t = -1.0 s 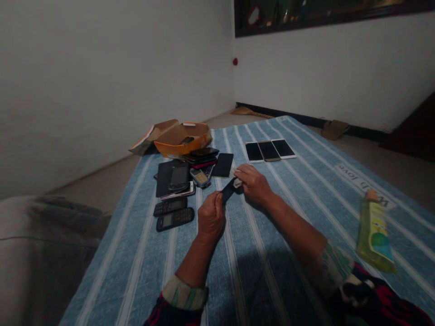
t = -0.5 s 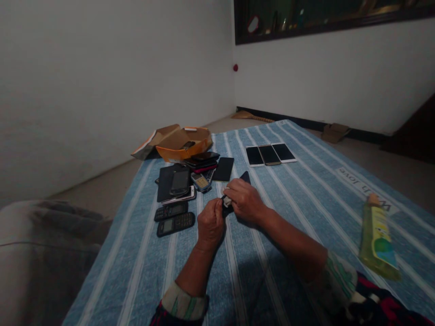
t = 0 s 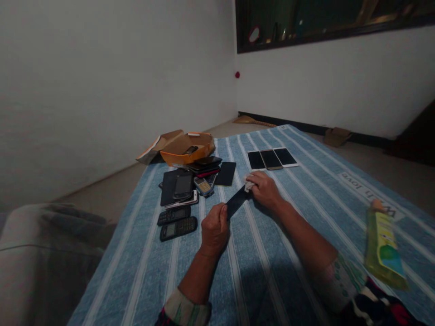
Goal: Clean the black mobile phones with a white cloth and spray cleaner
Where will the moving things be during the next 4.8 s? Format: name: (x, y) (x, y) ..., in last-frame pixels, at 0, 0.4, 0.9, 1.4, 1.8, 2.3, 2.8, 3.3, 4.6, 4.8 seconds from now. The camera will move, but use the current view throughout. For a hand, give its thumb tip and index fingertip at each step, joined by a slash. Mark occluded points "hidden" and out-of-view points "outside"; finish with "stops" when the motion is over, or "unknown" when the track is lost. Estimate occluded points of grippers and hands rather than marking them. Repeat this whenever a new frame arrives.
crumpled white cloth: (249, 186) (252, 185) (252, 190) (253, 188) (240, 192) (229, 206) (240, 198) (236, 198) (241, 198) (246, 195)
left hand: (225, 208)/(228, 207) (223, 207)/(228, 207) (218, 205)/(222, 203) (220, 207)/(216, 200) (220, 209)/(217, 204) (229, 217)/(223, 206) (231, 219)/(222, 204) (230, 218)/(221, 203) (228, 224)/(219, 201) (228, 225)/(218, 200)
right hand: (254, 185)/(244, 183) (249, 180)/(246, 176) (251, 185)/(247, 183) (256, 186)/(249, 182) (249, 196)/(238, 193) (234, 209)/(225, 208) (245, 204)/(235, 202) (239, 202)/(232, 201) (249, 207)/(237, 201) (255, 202)/(244, 196)

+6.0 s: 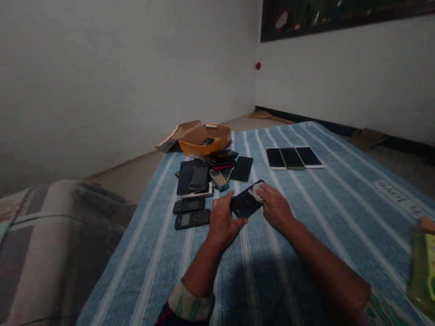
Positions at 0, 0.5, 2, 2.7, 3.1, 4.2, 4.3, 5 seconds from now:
crumpled white cloth: (257, 191) (260, 189) (256, 191) (259, 188) (243, 200) (235, 208) (235, 207) (256, 187)
left hand: (242, 218)/(235, 191) (242, 216)/(235, 190) (245, 215)/(239, 191) (246, 214)/(240, 191) (246, 215)/(239, 192) (241, 212)/(235, 191) (240, 213)/(235, 191) (244, 216)/(240, 200)
right hand: (265, 200)/(252, 192) (268, 198)/(255, 189) (264, 200)/(251, 190) (265, 195)/(252, 188) (251, 205)/(239, 199) (233, 212)/(229, 209) (232, 213)/(229, 209) (262, 193)/(252, 190)

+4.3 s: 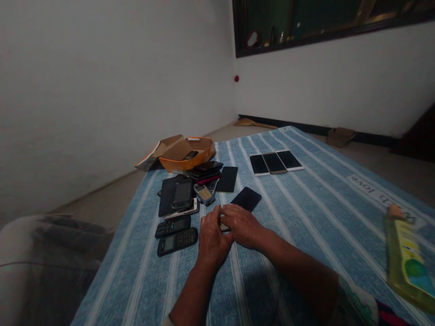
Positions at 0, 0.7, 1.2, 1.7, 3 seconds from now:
black smartphone: (241, 206) (238, 210) (240, 208) (239, 207) (229, 194)
crumpled white cloth: (224, 222) (244, 197) (257, 187) stops
left hand: (230, 227)/(222, 205) (234, 230)/(228, 213) (235, 230)/(231, 215) (237, 226)/(231, 213) (212, 200)/(219, 212)
right hand: (221, 228)/(218, 225) (250, 203)/(240, 201) (262, 191)/(252, 187) stops

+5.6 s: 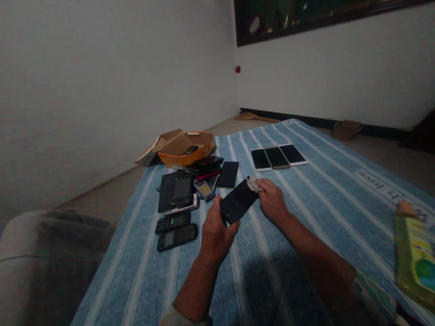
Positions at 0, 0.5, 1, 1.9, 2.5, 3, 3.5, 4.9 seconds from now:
crumpled white cloth: (254, 185) (227, 202) (229, 197) (234, 190) (238, 190) (241, 192) (232, 199) (264, 191)
left hand: (234, 220)/(219, 194) (234, 218)/(219, 194) (235, 217)/(220, 193) (237, 218)/(226, 195) (235, 221)/(221, 195) (236, 221)/(220, 197) (235, 220)/(221, 199) (223, 210)/(227, 216)
right hand: (261, 191)/(249, 184) (234, 210)/(223, 203) (233, 205)/(221, 199) (239, 196)/(229, 190) (245, 197)/(234, 190) (245, 199)/(236, 194) (238, 206)/(229, 200) (268, 194)/(260, 194)

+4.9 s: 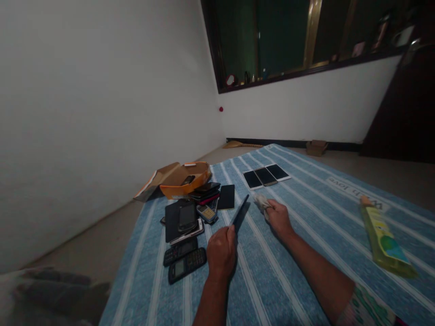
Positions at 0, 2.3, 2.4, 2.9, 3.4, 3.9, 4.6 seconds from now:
black smartphone: (240, 213) hidden (242, 222) (243, 225) (240, 226) (243, 227) (247, 226)
crumpled white cloth: (262, 205) (264, 207) (264, 206) (260, 205) (240, 217) (240, 219) (253, 206)
right hand: (267, 207)/(260, 208) (266, 206)/(261, 207) (265, 206)/(261, 207) (264, 210)/(254, 205) (246, 222)/(237, 219) (247, 226)/(236, 222) (261, 215)/(248, 206)

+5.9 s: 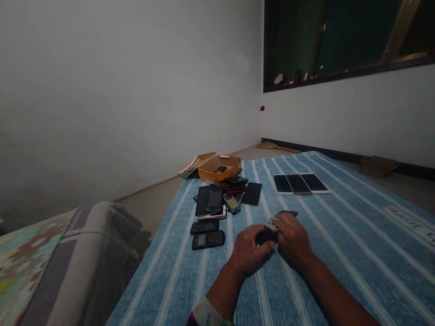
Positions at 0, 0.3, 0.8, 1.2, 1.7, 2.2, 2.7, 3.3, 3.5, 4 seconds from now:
crumpled white cloth: (273, 223) (267, 230) (279, 217) (263, 225) (267, 224) (275, 219) (267, 226) (264, 231) (263, 230) (267, 224)
right hand: (279, 226)/(270, 227) (270, 232)/(261, 231) (286, 222)/(277, 216) (267, 228)/(259, 222) (271, 227)/(262, 220) (281, 223)/(271, 216) (276, 231)/(261, 222) (270, 243)/(258, 230) (269, 237)/(258, 230) (275, 230)/(260, 227)

